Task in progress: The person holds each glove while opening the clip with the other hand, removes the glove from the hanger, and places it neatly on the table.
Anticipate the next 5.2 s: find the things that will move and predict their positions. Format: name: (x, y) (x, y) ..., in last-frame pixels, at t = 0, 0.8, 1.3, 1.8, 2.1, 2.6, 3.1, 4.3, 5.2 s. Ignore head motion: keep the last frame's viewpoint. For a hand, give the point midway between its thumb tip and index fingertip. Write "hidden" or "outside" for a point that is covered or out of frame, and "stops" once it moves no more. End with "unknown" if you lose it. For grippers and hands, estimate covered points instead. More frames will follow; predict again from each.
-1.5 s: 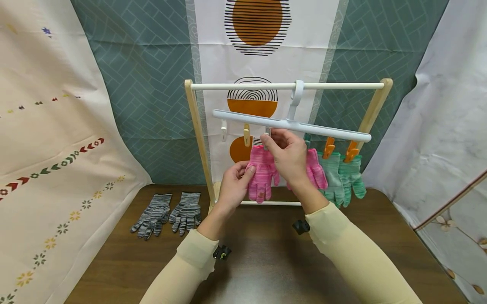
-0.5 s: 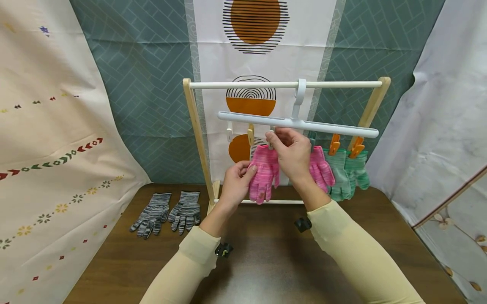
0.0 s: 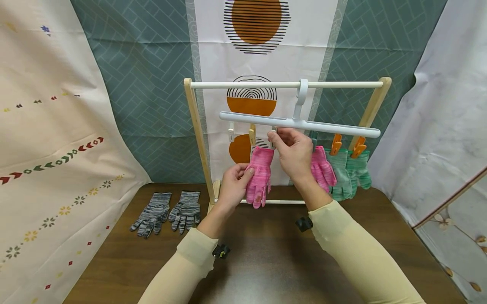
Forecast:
pink knit glove: (259, 176) (247, 183) (235, 190) (223, 195) (212, 196) (188, 205) (171, 215) (142, 241) (140, 247)
left hand: (252, 168) (239, 176) (227, 182) (215, 186) (204, 189) (180, 198) (162, 207) (135, 229) (129, 237)
right hand: (268, 131) (271, 131) (272, 133) (271, 133) (271, 133) (271, 134) (272, 134) (271, 134) (274, 140)

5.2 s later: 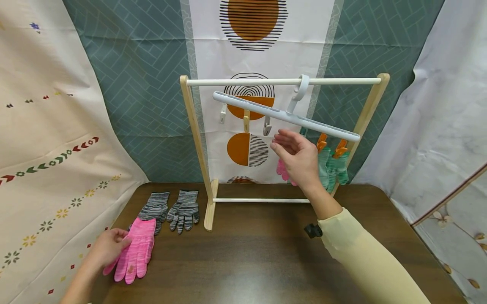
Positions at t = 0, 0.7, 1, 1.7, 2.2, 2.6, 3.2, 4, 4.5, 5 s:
left hand: (126, 238) (124, 241) (123, 242) (121, 239) (125, 224) (137, 212) (158, 198) (189, 189) (206, 188) (216, 188)
right hand: (272, 138) (278, 148) (282, 152) (297, 159) (307, 161) (311, 165) (312, 165) (308, 154) (305, 144) (303, 136)

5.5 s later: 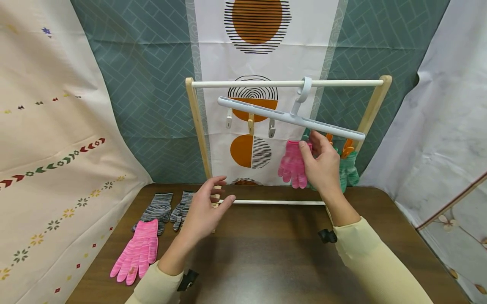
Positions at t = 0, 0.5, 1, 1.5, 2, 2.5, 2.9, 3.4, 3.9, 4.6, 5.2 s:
pink knit glove: (294, 164) (294, 164) (294, 164) (294, 164) (294, 164) (293, 174) (294, 177) (296, 177) (294, 177) (292, 178) (288, 181)
left hand: (228, 188) (238, 184) (247, 179) (258, 174) (273, 168) (283, 167) (284, 169) (284, 170) (283, 171) (280, 172) (276, 174)

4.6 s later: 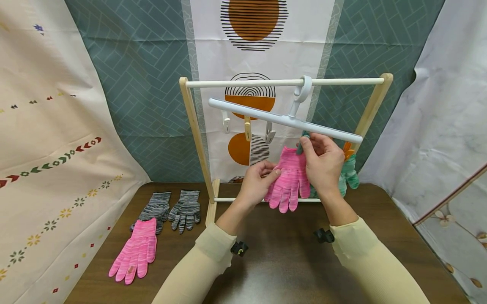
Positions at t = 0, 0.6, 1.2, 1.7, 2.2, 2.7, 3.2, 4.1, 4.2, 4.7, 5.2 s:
pink knit glove: (288, 179) (284, 181) (273, 186) (265, 190) (256, 196) (248, 199) (238, 203) (210, 215) (207, 217) (193, 226) (184, 234)
left hand: (278, 170) (274, 173) (263, 178) (255, 182) (247, 186) (237, 190) (227, 196) (200, 207) (196, 209) (183, 216) (174, 224)

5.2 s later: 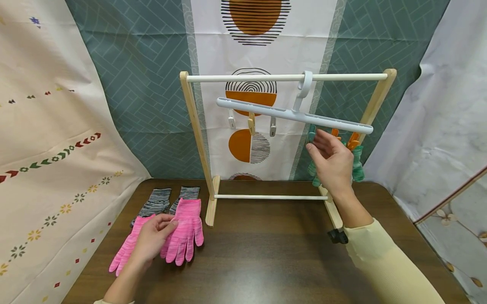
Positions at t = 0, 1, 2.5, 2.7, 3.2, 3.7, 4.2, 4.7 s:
pink knit glove: (184, 231) (176, 242) (182, 245) (183, 245) (186, 248) stops
left hand: (174, 221) (167, 234) (165, 236) (165, 234) (171, 224) (174, 218) (187, 206) (205, 198)
right hand: (310, 137) (313, 143) (323, 158) (326, 159) (331, 160) (336, 157) (337, 151) (334, 145)

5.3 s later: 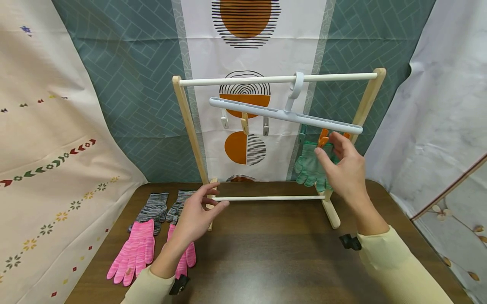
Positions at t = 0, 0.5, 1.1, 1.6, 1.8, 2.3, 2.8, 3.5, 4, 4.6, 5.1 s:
green knit glove: (309, 165) (309, 165) (309, 165) (309, 165) (309, 165) (299, 180) (297, 182) (297, 182) (296, 184) (280, 189) (269, 196)
pale blue clip hanger: (287, 115) (286, 115) (285, 116) (284, 117) (283, 118) (277, 119) (276, 118) (277, 119) (277, 120) (280, 119) (283, 118)
left hand: (222, 194) (237, 189) (254, 184) (269, 176) (275, 172) (288, 166) (289, 170) (288, 171) (288, 172) (278, 179) (266, 185)
right hand: (323, 140) (319, 138) (320, 137) (317, 140) (315, 140) (312, 140) (311, 141) (311, 139) (313, 139) (316, 138) (319, 137)

